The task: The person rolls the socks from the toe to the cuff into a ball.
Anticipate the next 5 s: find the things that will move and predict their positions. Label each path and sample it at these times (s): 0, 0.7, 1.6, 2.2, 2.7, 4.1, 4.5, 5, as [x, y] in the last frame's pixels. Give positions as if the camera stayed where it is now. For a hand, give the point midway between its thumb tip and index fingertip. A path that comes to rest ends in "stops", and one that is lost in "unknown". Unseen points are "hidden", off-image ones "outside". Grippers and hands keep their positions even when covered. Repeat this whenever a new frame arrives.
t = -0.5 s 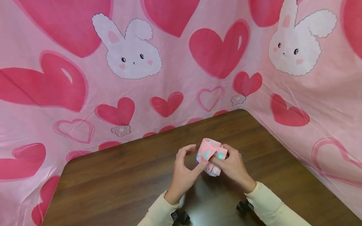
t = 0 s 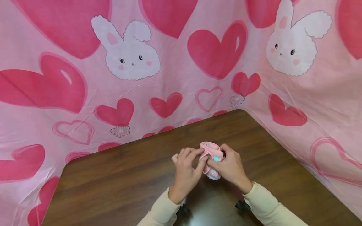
pink patterned rolled socks: [211, 158] [214, 160] [213, 177] [205, 174] [212, 167] [215, 156] stops
left hand: [207, 156] [204, 159] [215, 161] [203, 158] [201, 152] [201, 157] [210, 167] [202, 160]
right hand: [213, 159] [215, 160] [213, 180] [206, 174] [213, 169] [219, 160] [217, 160] [220, 160]

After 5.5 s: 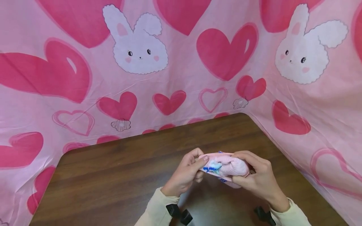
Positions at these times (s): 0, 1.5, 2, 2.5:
pink patterned rolled socks: [225, 167] [219, 154] [214, 148] [207, 156]
left hand: [207, 161] [213, 161] [214, 153] [212, 155]
right hand: [232, 167] [225, 149] [228, 148] [220, 159]

